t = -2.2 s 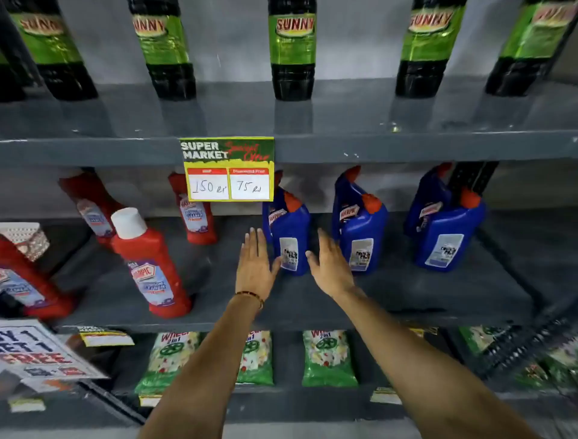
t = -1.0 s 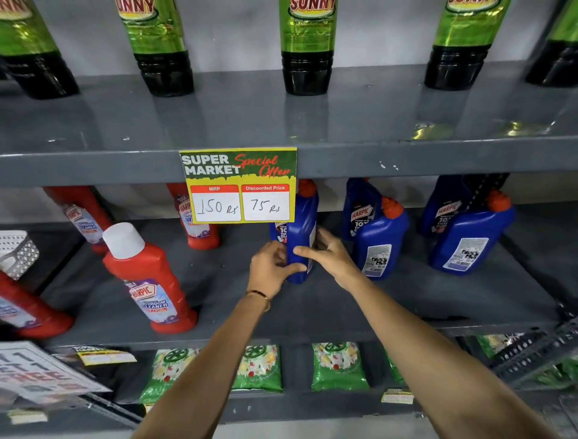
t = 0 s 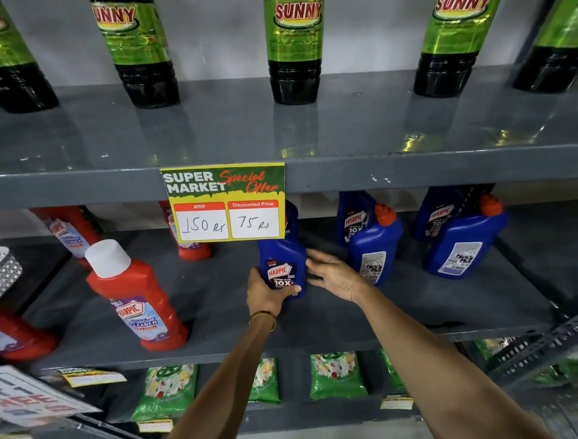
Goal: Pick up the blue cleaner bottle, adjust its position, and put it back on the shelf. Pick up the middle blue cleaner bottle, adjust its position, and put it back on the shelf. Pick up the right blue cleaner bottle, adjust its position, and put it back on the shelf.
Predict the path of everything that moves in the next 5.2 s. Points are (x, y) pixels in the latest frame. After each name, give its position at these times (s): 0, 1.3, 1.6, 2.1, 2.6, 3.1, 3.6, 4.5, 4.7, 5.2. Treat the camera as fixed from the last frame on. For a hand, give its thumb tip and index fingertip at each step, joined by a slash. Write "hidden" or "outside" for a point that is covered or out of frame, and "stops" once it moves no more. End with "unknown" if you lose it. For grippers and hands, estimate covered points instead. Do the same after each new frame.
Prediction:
blue Harpic cleaner bottle: (374, 248) (371, 246) (382, 235) (399, 245) (379, 249) stops
blue Harpic cleaner bottle: (465, 241) (465, 241) (465, 241) (465, 241) (465, 241) (465, 241) (465, 241) (469, 231) (478, 231) (481, 234)
left hand: (302, 288)/(269, 273) (368, 280)/(351, 256) (379, 268)/(361, 262) (390, 280)/(388, 259) (394, 278)/(357, 267) (389, 291)/(356, 285) (450, 280)/(416, 260) (482, 258)/(458, 256) (493, 261)/(468, 254) (479, 262)/(459, 245)
right hand: (304, 263)/(295, 250) (385, 262)/(380, 245) (371, 261)/(376, 232) (403, 257)/(386, 235) (399, 253)/(386, 236) (414, 258)/(406, 251) (484, 266)/(490, 258) (468, 249)/(461, 224) (478, 242)/(471, 223) (509, 238)/(485, 221)

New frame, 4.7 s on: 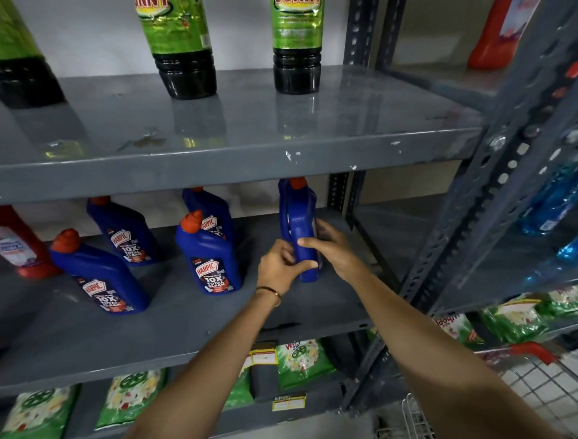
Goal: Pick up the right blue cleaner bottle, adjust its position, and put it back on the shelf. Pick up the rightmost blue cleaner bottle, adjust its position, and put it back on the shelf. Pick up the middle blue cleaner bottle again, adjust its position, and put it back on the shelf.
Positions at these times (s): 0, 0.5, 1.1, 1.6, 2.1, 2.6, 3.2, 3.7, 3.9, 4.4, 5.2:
blue Harpic cleaner bottle: (303, 232) (309, 234) (308, 234) (308, 235) (314, 254) (323, 272) (323, 275) stops
left hand: (315, 261)/(296, 255) (309, 262)/(301, 245) (311, 262)/(290, 254) (306, 263)/(293, 257) (309, 285)/(298, 277) (316, 304)/(303, 296) (319, 309)/(303, 299) (290, 314)/(268, 301) (251, 318)/(235, 309) (190, 315)/(172, 303) (200, 289)/(194, 283)
right hand: (298, 243)/(301, 224) (321, 238)/(312, 222) (330, 237)/(325, 228) (322, 258)/(320, 246) (326, 276)/(325, 266) (335, 293)/(334, 281) (338, 296)/(338, 283) (343, 303)/(349, 293) (340, 309)/(346, 304) (254, 314)/(264, 306) (229, 283)/(236, 270)

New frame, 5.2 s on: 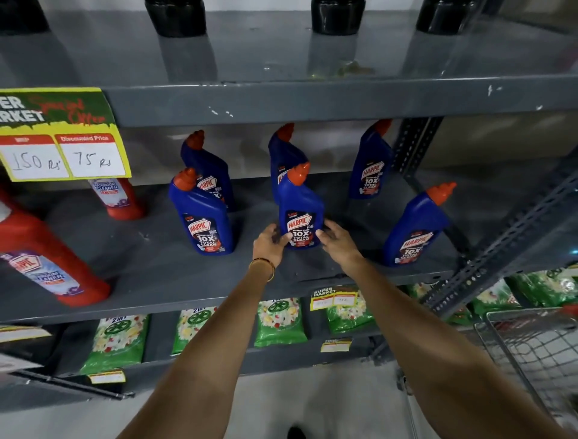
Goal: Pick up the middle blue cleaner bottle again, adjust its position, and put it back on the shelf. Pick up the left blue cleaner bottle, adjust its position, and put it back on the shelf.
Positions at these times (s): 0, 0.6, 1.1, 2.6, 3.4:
blue Harpic cleaner bottle: (202, 216) (202, 216) (202, 216) (202, 216) (201, 236)
blue Harpic cleaner bottle: (301, 210) (304, 232) (305, 237) stops
left hand: (291, 235)/(279, 229) (293, 261)/(281, 251) (293, 266)/(282, 255) (187, 248)/(179, 244) (187, 259)/(184, 256)
right hand: (316, 231)/(318, 220) (318, 255)/(319, 244) (318, 258)/(318, 249) (229, 247)/(245, 232) (218, 258)/(232, 247)

